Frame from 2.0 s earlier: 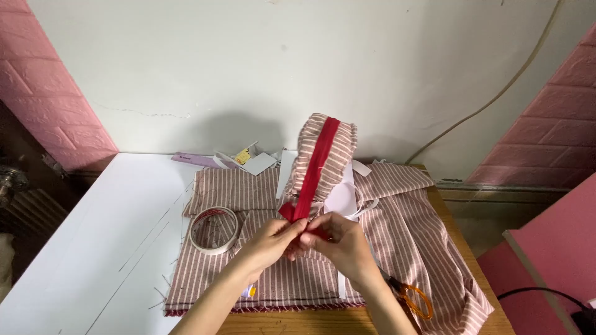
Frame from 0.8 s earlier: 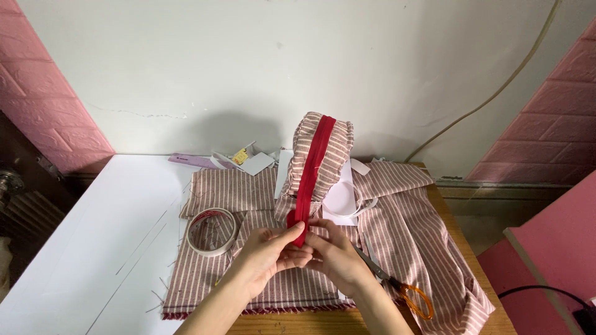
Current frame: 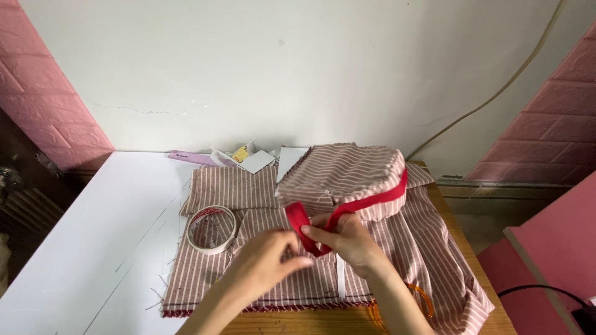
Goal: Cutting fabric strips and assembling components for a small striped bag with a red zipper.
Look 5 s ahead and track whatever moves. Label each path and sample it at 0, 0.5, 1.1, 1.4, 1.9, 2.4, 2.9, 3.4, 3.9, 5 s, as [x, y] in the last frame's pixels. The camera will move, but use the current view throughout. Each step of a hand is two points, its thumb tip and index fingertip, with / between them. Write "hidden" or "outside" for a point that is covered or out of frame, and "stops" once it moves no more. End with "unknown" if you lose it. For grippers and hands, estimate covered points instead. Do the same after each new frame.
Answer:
small striped fabric bag with red zipper: [345, 181] [347, 187] [314, 159] stops
left hand: [308, 265]/[292, 262] [310, 195]/[333, 185] [289, 198]/[291, 191] [289, 206]/[302, 188] [309, 200]/[307, 194] [304, 195]/[304, 194] [307, 196]/[304, 197] [292, 196]/[300, 189] [301, 189]/[299, 188] [297, 192]/[302, 191]
right hand: [306, 232]/[305, 233] [317, 242]/[321, 241] [329, 189]/[335, 179] [328, 181]/[333, 171] [332, 187]/[342, 174] [317, 201]/[326, 191] [338, 187]/[338, 174] [330, 189]/[331, 181] [321, 196]/[322, 193] [324, 184]/[328, 175]

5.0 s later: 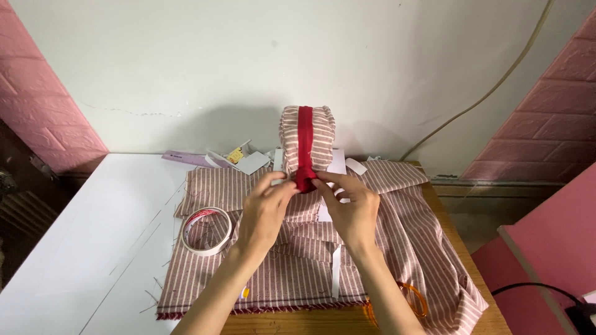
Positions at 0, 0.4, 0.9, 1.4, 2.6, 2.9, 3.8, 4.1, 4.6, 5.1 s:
left hand: [291, 191]/[297, 190] [315, 201]/[301, 195] [293, 200]/[296, 195] [304, 189]/[304, 187] [301, 193]/[289, 184] [301, 190]/[290, 185] [299, 190]/[289, 177] [297, 189]/[288, 175] [314, 166]/[295, 150] [299, 164]/[286, 139]
right hand: [318, 183]/[321, 174] [317, 193]/[315, 189] [314, 199]/[311, 192] [320, 185]/[323, 186] [305, 197]/[309, 200] [306, 199]/[311, 191] [299, 201]/[307, 189] [300, 202]/[305, 189] [323, 159]/[345, 153] [320, 163]/[332, 149]

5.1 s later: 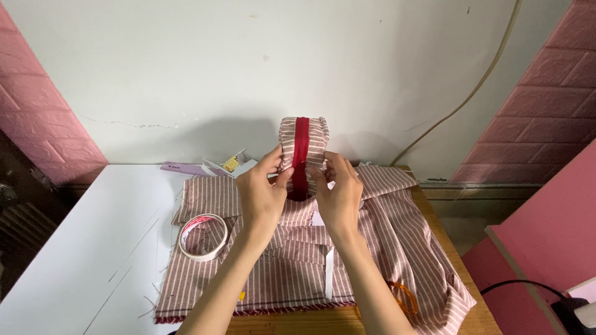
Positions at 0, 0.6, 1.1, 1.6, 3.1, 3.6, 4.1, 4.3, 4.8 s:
left hand: [290, 169]/[278, 146] [299, 172]/[287, 164] [301, 172]/[288, 162] [301, 174]/[290, 164] [291, 181]/[288, 180] [293, 183]/[291, 181] [292, 168]/[285, 169] stops
right hand: [310, 168]/[322, 155] [310, 172]/[320, 164] [316, 158]/[322, 152] [310, 150]/[317, 146] [308, 167]/[321, 151] [301, 176]/[322, 153] [304, 177]/[324, 159] [299, 173]/[322, 155] [304, 171]/[316, 162]

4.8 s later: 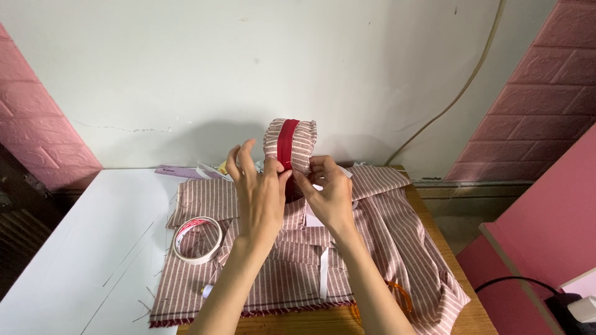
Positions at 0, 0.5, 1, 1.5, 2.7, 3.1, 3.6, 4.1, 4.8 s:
left hand: [287, 171]/[277, 172] [290, 173]/[281, 173] [289, 170]/[284, 166] [287, 176]/[285, 170] [293, 179]/[291, 180] [293, 174]/[289, 175] [289, 182]/[283, 177] [288, 181]/[285, 172] [292, 194]/[288, 191]
right hand: [296, 174]/[308, 165] [295, 174]/[304, 165] [296, 175]/[304, 166] [297, 174]/[306, 172] [299, 175]/[305, 172] [297, 176]/[304, 172] [296, 178]/[301, 177] [298, 178]/[305, 175] [296, 178]/[305, 168]

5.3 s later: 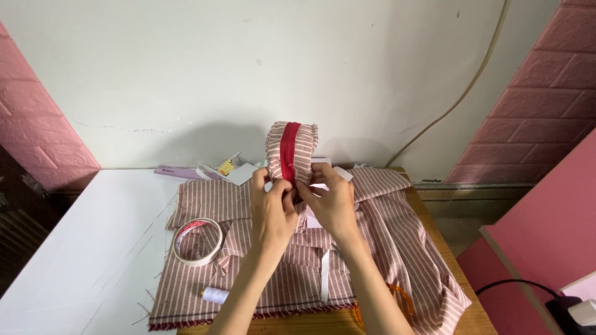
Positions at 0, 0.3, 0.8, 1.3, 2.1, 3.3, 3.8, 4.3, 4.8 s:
small striped fabric bag with red zipper: [291, 166] [291, 166] [291, 168] [297, 168] [296, 164] [294, 170] [295, 165] [288, 196] [287, 206]
left hand: [288, 195]/[290, 193] [285, 199]/[293, 197] [283, 202]/[291, 199] [299, 201]/[292, 202] [294, 185]/[298, 182] [298, 189]/[280, 154] [300, 183]/[274, 142] [261, 164]/[251, 140] [250, 177]/[252, 177]
right hand: [296, 186]/[307, 170] [297, 187]/[306, 170] [295, 177]/[310, 164] [309, 176]/[309, 172] [308, 165]/[312, 161] [307, 168]/[311, 163] [306, 177]/[314, 143] [305, 202]/[343, 165] [330, 176]/[314, 145]

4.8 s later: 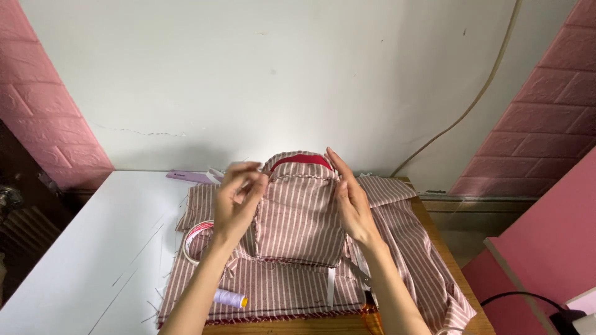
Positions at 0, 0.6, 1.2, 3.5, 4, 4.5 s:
small striped fabric bag with red zipper: [300, 208] [302, 211] [305, 204] [291, 180] stops
left hand: [266, 179]/[267, 179] [285, 224]/[261, 174] [240, 211]/[231, 187] [325, 245]/[330, 244] unknown
right hand: [344, 181]/[328, 151] [327, 186]/[329, 148] [311, 203]/[336, 147] unknown

